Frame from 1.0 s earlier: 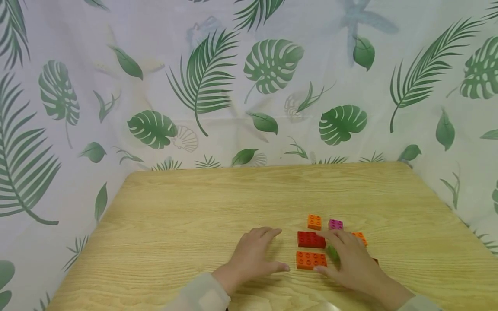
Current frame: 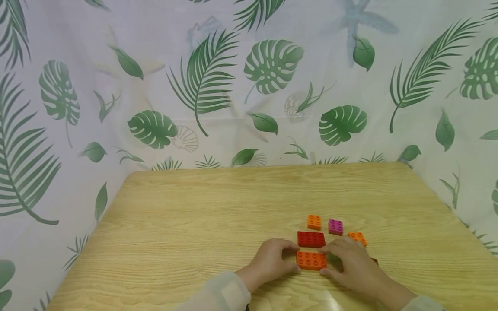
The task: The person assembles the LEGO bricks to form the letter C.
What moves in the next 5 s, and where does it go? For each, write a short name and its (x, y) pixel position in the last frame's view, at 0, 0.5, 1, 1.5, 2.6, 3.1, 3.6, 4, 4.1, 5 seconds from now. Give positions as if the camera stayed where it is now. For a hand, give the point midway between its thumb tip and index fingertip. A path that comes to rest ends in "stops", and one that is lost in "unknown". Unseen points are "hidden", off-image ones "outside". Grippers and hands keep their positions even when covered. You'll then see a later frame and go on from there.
long orange 2x4 brick: (311, 261) (308, 258) (288, 256) (269, 253) (262, 256) stops
left hand: (304, 250) (301, 248) (285, 246) (266, 244) (260, 248) stops
right hand: (320, 252) (316, 250) (299, 247) (281, 245) (276, 247) (289, 241) (310, 248) (324, 255) (329, 259) (346, 269)

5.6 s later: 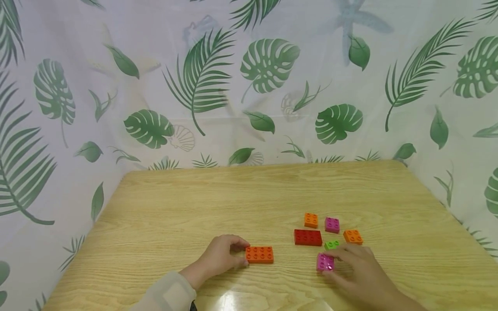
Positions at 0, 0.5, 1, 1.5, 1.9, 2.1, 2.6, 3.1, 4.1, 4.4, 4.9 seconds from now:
magenta 2x2 brick: (325, 263) (296, 252) (277, 248) (273, 250) stops
right hand: (324, 256) (297, 245) (280, 242) (275, 243) (275, 244) (276, 243) (283, 241) (311, 243) (351, 247) (358, 250) (361, 254)

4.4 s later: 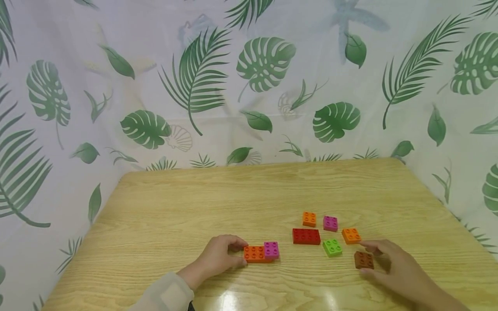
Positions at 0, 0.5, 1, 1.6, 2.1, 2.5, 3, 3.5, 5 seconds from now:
brown 2x2 brick: (363, 260) (363, 260) (357, 250) (327, 240) (296, 236) (275, 237) (258, 241) (247, 248) (244, 250)
right hand: (357, 248) (360, 252) (355, 245) (329, 236) (300, 231) (281, 233) (263, 235) (255, 240) (252, 243)

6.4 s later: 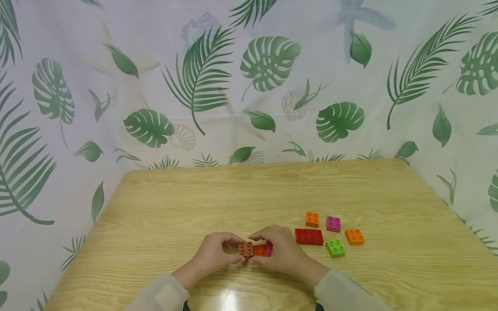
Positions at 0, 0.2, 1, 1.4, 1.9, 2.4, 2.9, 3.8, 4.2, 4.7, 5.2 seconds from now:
lime green 2x2 brick: (335, 248) (335, 248) (335, 248) (335, 248) (335, 248) (335, 248) (330, 245) (277, 244) (258, 244) (246, 245) (245, 245)
right hand: (256, 242) (261, 240) (304, 235) (322, 234) (331, 238) (331, 240) (327, 238) (279, 239) (263, 238) (252, 239) (251, 239)

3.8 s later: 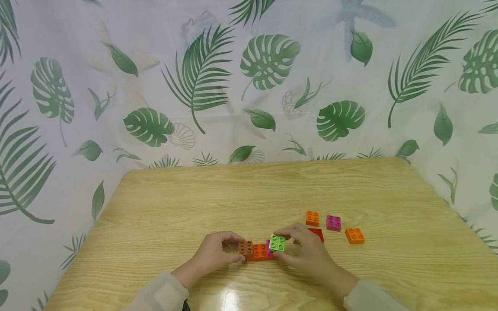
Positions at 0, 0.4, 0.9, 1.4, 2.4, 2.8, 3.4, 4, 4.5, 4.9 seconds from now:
lime green 2x2 brick: (277, 243) (258, 243) (246, 244) stops
right hand: (279, 238) (263, 237) (252, 238) (251, 238) (253, 236) (254, 236) (282, 230) (318, 225) (341, 225) (348, 227)

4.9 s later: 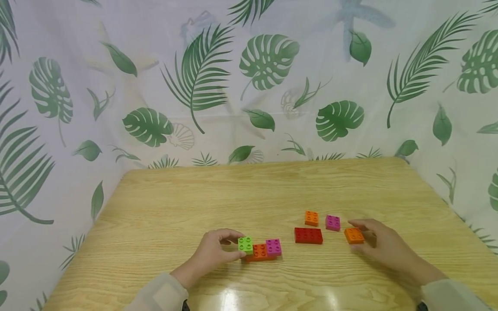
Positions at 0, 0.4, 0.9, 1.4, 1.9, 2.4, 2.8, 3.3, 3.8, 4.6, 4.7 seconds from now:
orange 2x2 brick: (354, 235) (355, 235) (343, 229) (309, 234) (278, 234) (256, 236) (247, 239) stops
right hand: (347, 227) (351, 228) (340, 224) (310, 228) (281, 230) (261, 231) (253, 233) (250, 234) (251, 235) stops

